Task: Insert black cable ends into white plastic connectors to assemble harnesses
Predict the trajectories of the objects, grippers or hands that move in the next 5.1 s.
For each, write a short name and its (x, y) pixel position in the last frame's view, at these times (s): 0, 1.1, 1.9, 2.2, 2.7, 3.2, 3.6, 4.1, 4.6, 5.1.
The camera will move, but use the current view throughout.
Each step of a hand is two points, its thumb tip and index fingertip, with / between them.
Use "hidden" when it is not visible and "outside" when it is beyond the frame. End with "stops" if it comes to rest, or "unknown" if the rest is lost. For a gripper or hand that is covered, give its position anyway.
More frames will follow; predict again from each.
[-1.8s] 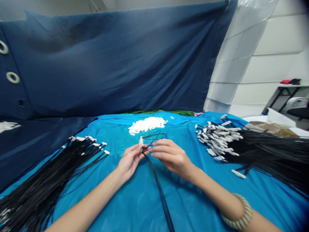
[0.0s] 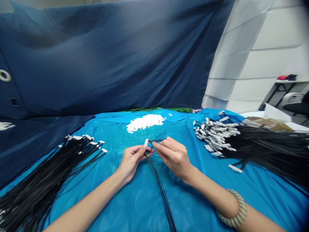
right hand: (156, 149)/(152, 147) (156, 148)/(154, 151) (158, 151)/(155, 156) (157, 150)/(154, 153) (158, 149)/(154, 152) (157, 151)/(152, 152) (158, 150)/(153, 153) (157, 147)/(155, 150) (155, 146)/(154, 150) (155, 147)/(154, 152)

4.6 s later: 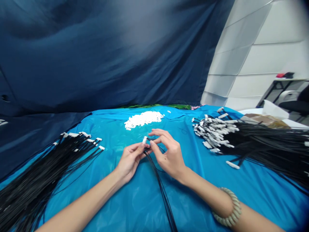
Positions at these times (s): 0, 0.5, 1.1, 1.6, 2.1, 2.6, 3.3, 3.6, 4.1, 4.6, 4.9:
left hand: (146, 145)/(149, 145) (147, 146)/(150, 146) (141, 142)/(144, 143) (143, 142)/(145, 144) (145, 145)/(148, 147) (145, 147)/(147, 148) (147, 149)/(149, 149) (146, 149)/(149, 149) (145, 149)/(148, 149) (144, 146)/(145, 144) (141, 143)/(143, 142)
right hand: (153, 143)/(152, 147) (153, 144)/(152, 150) (157, 147)/(150, 130) (154, 149)/(147, 132) (153, 153)/(145, 137) (154, 163)/(149, 164) (155, 164)/(149, 165) (154, 165)/(148, 164) (149, 159)/(147, 161) (154, 151)/(149, 152) (192, 115)/(185, 109)

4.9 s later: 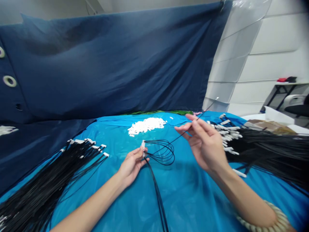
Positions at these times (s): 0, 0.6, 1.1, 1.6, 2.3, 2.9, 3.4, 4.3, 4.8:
left hand: (145, 149)/(147, 149) (150, 153)/(151, 150) (151, 153)/(154, 152) (151, 154)/(154, 151) (152, 154)/(157, 154) (150, 153)/(152, 153) (148, 150)/(150, 151) (148, 150)/(151, 151) (149, 151)/(153, 151)
right hand: (194, 123)/(187, 117) (160, 154)/(155, 153) (160, 157)/(154, 155) (159, 161)/(153, 156) (157, 161)/(152, 156) (156, 161)/(148, 154) (155, 171)/(151, 172) (158, 154)/(155, 155) (158, 154)/(156, 155)

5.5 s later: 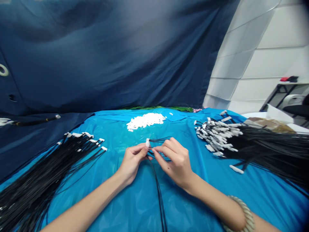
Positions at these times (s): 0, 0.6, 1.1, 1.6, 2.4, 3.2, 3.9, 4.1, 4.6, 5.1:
left hand: (149, 148)/(153, 146) (143, 143)/(146, 141) (145, 144)/(147, 141) (143, 143)/(146, 143) (145, 144)/(148, 144) (148, 147)/(151, 147) (148, 148)/(151, 147) (148, 147)/(152, 145) (148, 146)/(151, 144) (149, 147)/(153, 146)
right hand: (155, 151)/(155, 153) (155, 162)/(149, 161) (154, 161)/(152, 166) (183, 128)/(180, 120) (181, 133)/(178, 129) (166, 148)/(159, 145) (161, 151)/(159, 151) stops

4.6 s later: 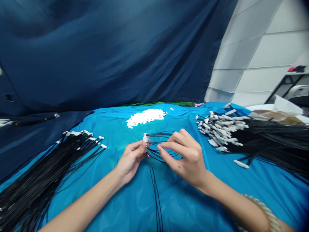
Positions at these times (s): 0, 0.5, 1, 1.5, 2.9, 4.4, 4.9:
left hand: (147, 142)/(151, 141) (148, 144)/(152, 143) (148, 144)/(153, 143) (145, 142)/(148, 142) (145, 141)/(149, 139) (144, 141)/(147, 140) (143, 139)/(145, 140)
right hand: (162, 147)/(160, 149) (160, 148)/(158, 150) (159, 150)/(153, 143) (154, 168)/(153, 170) (162, 145)/(160, 147) (156, 160)/(146, 159) (179, 125)/(176, 125)

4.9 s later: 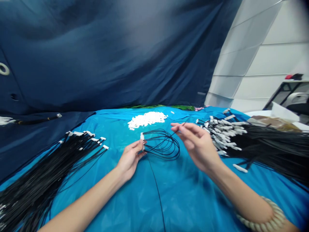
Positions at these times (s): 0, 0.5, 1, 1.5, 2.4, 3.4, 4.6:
left hand: (145, 141)/(147, 142) (147, 143)/(150, 144) (148, 144)/(150, 144) (150, 146)/(154, 147) (142, 139)/(143, 140) (149, 144)/(152, 142) (150, 145)/(153, 143)
right hand: (181, 128)/(178, 128) (164, 147)/(160, 148) (165, 147)/(161, 148) (163, 149)/(159, 150) (183, 128)/(177, 129) (161, 150)/(158, 154) (161, 150)/(158, 154)

